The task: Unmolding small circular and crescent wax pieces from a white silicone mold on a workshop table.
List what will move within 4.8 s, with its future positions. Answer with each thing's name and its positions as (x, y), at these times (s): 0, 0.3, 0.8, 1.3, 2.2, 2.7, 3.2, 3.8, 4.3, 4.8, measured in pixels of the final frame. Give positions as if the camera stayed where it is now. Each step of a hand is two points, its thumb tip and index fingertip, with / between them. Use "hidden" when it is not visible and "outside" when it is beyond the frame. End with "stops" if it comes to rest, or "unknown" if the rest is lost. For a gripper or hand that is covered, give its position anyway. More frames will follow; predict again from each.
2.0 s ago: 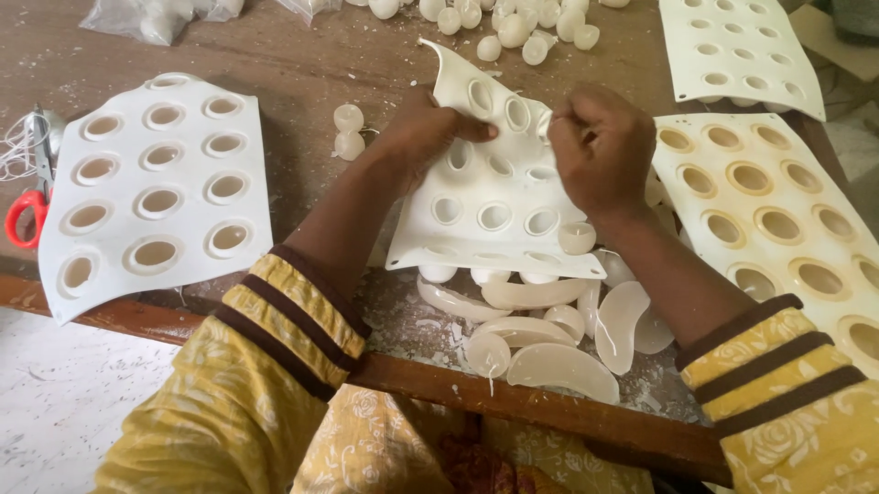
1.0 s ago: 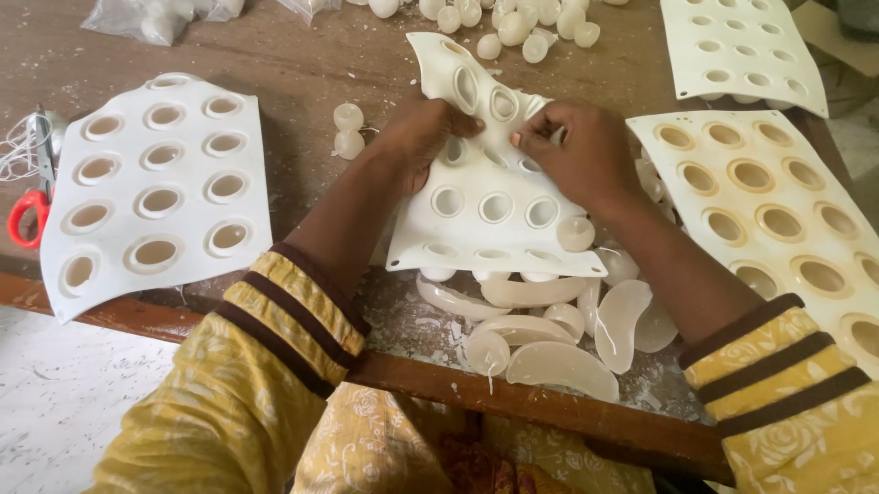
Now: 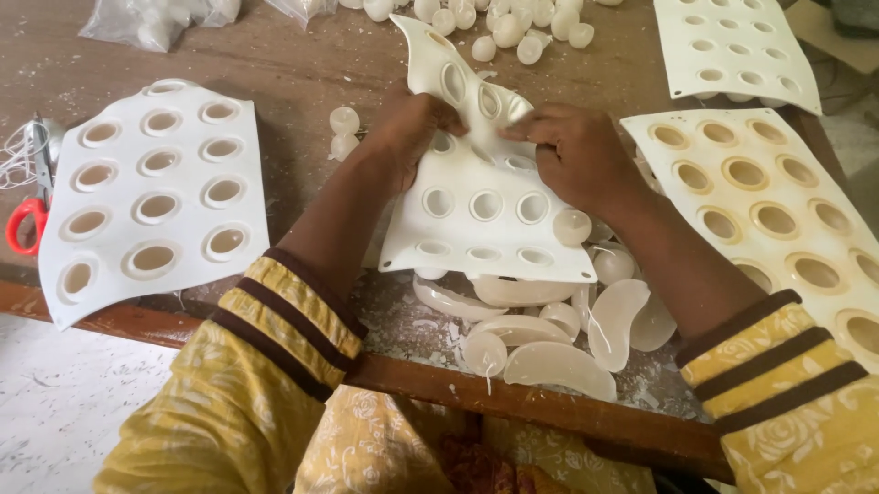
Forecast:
white silicone mold with round cavities: (483, 176) (483, 175) (484, 176) (487, 178) (485, 174) (485, 174) (483, 174) (485, 172) (486, 178) (500, 185)
left hand: (460, 122)/(459, 100) (460, 125)/(459, 97) (461, 126)/(456, 96) (464, 127)/(461, 97) (458, 124)/(436, 88) (458, 126)/(448, 92) (455, 125)/(451, 95) (455, 122)/(439, 92) (454, 122)/(450, 120) (527, 125)/(511, 88)
right hand: (543, 143)/(504, 134) (553, 125)/(530, 126) (548, 146)/(536, 148) (532, 148)/(535, 159) (573, 152)/(553, 162) (564, 155)/(549, 167) (583, 154)/(574, 160) (577, 108)/(572, 102) (561, 110)/(554, 101) (555, 102)/(554, 83)

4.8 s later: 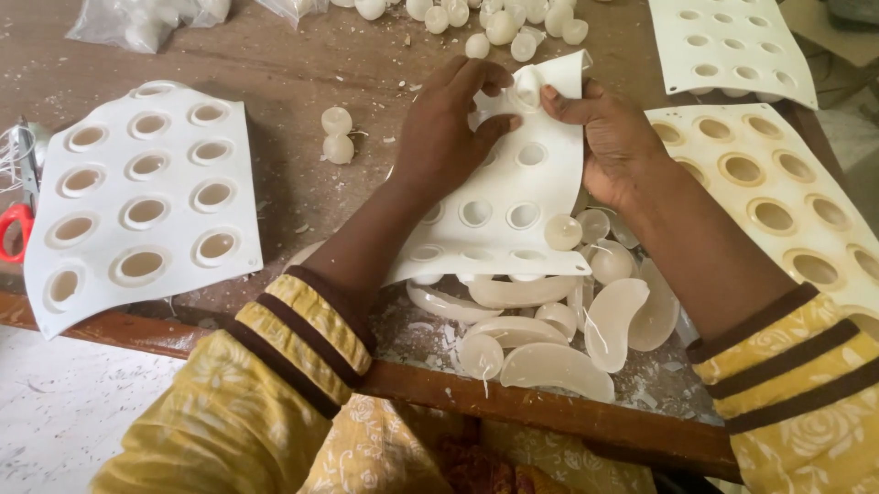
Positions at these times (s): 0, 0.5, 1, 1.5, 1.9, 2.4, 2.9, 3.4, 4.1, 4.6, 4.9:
left hand: (519, 119)/(502, 82) (513, 139)/(498, 122) (530, 120)/(508, 76) (508, 118)/(503, 89) (459, 112)/(470, 94) (465, 112)/(466, 97) (462, 112)/(463, 100) (462, 113)/(463, 98) (478, 114)/(462, 130) (486, 133)/(471, 116) (487, 131)/(469, 92)
right hand: (546, 96)/(545, 77) (549, 104)/(530, 96) (541, 108)/(533, 97) (575, 82)/(572, 75) (519, 186)/(507, 181) (541, 158)/(510, 151) (592, 157)/(552, 155) (588, 138)/(559, 120) (573, 176)/(524, 137) (570, 137)/(538, 136) (580, 126)/(538, 115)

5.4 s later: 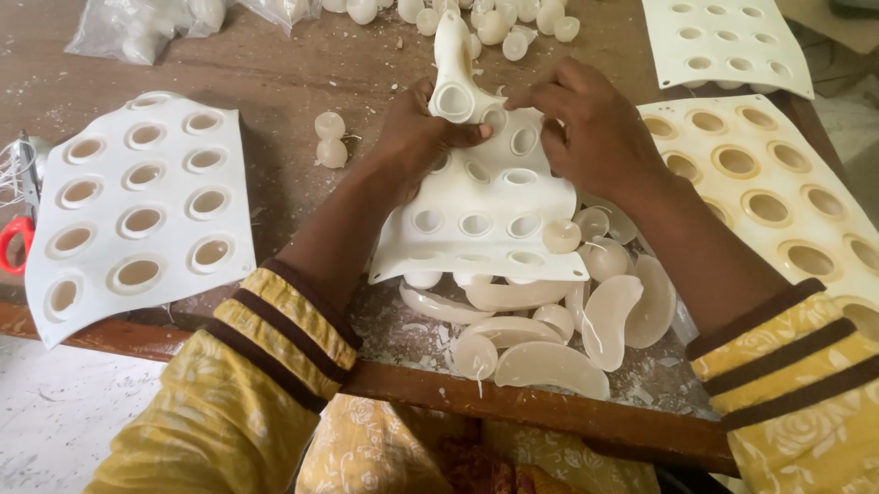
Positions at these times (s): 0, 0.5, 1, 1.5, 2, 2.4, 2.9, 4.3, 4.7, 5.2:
white silicone mold with round cavities: (478, 184) (479, 188) (478, 193) (477, 196) (477, 194) (478, 189) (479, 194) (475, 195) (467, 203) (466, 203)
left hand: (485, 129)/(461, 91) (473, 138)/(461, 99) (499, 122)/(472, 126) (497, 117)/(478, 122) (492, 117)/(480, 117) (481, 125)/(462, 108) (487, 149)/(472, 102) (464, 83)/(458, 13) (504, 181)/(493, 96) (510, 166)/(477, 128)
right hand: (551, 126)/(515, 106) (528, 127)/(515, 120) (489, 150)/(508, 135) (513, 124)/(503, 103) (502, 146)/(510, 142) (515, 132)/(514, 118) (499, 141)/(506, 143) (497, 154)/(505, 62) (501, 159)/(498, 125) (504, 127)/(500, 103)

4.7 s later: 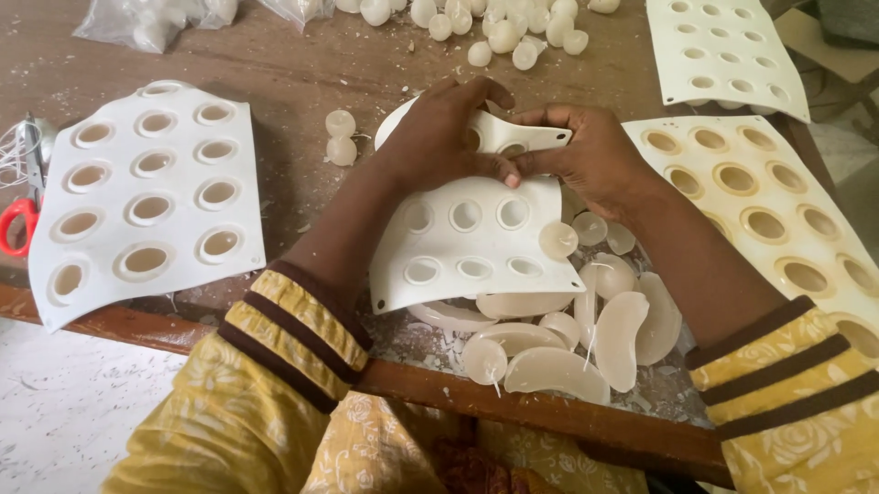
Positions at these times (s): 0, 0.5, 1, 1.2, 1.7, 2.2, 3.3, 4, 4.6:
small round wax piece: (514, 150) (514, 142) (521, 151) (526, 152) (542, 148) (553, 150) (512, 108) (526, 115) (534, 113)
left hand: (515, 186)/(507, 101) (521, 171)/(488, 132) (519, 192)/(506, 123) (520, 191)/(510, 133) (528, 182)/(516, 139) (539, 182)/(531, 143) (512, 140)/(494, 80) (518, 113)/(506, 110) (500, 103)/(498, 115)
right hand: (512, 164)/(510, 130) (518, 132)/(514, 109) (536, 117)/(529, 126) (541, 124)/(535, 121) (551, 133)/(545, 123) (546, 119)/(537, 121) (514, 104)/(563, 64) (510, 138)/(525, 107) (548, 109)/(540, 94)

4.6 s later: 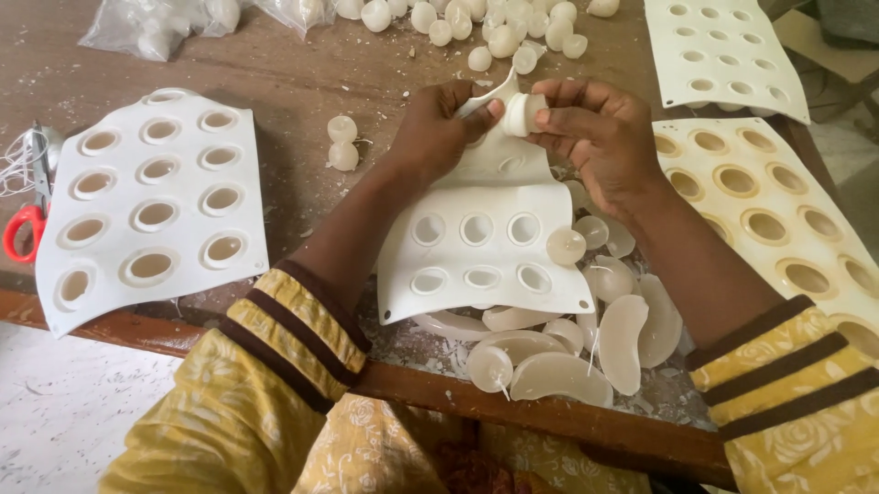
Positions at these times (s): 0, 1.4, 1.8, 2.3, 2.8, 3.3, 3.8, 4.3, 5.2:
small round wax piece: hidden hidden (479, 131) (478, 121) (477, 132) (477, 142) (481, 129) (484, 116) (513, 140)
left hand: (501, 105)/(499, 116) (517, 127)/(509, 116) (516, 148)/(505, 110) (509, 120)/(491, 97) (526, 136)/(520, 105) (508, 104)/(509, 115) (512, 104)/(502, 112) (489, 97)/(440, 57) (521, 179)/(499, 136)
right hand: (550, 110)/(541, 95) (533, 141)/(539, 121) (531, 126)/(543, 110) (525, 139)/(526, 105) (538, 120)/(559, 99) (538, 113)/(536, 112) (517, 124)/(530, 104) (535, 140)/(545, 96) (515, 138)/(525, 119)

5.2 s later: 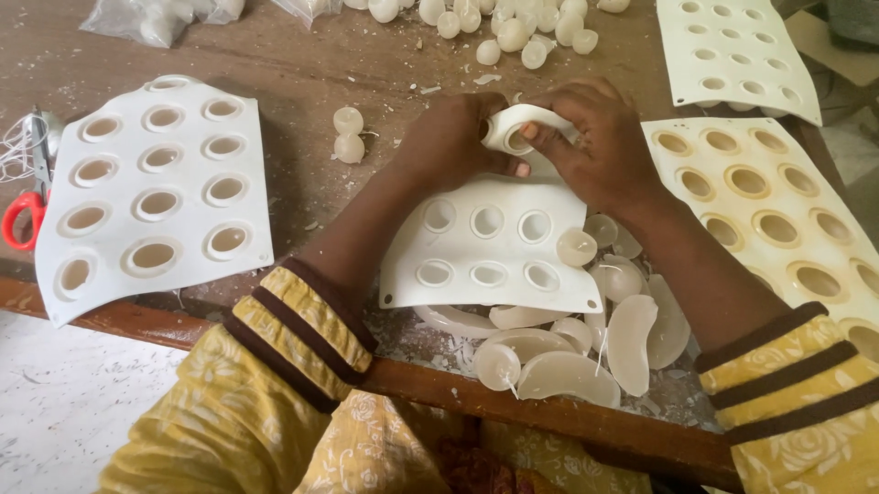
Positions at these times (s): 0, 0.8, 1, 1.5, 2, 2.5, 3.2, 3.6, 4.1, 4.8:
small round wax piece: (519, 139) (537, 145) (539, 146) (546, 147) (550, 148) (556, 146) (547, 133) (515, 119) (603, 171) (603, 171)
left hand: (527, 178)/(504, 134) (536, 183)/(522, 141) (535, 183)/(526, 138) (533, 184)/(530, 146) (540, 185)/(536, 144) (543, 181)/(540, 145) (547, 163)/(527, 120) (517, 140)/(508, 123) (530, 151)/(499, 130) (521, 142)/(500, 118)
right hand: (522, 136)/(531, 117) (549, 119)/(543, 134) (552, 125)/(547, 132) (559, 130)/(548, 126) (558, 129)/(544, 127) (554, 130)/(546, 123) (554, 102)/(541, 114) (513, 153)/(501, 103) (609, 93)/(597, 104) (523, 139)/(527, 109)

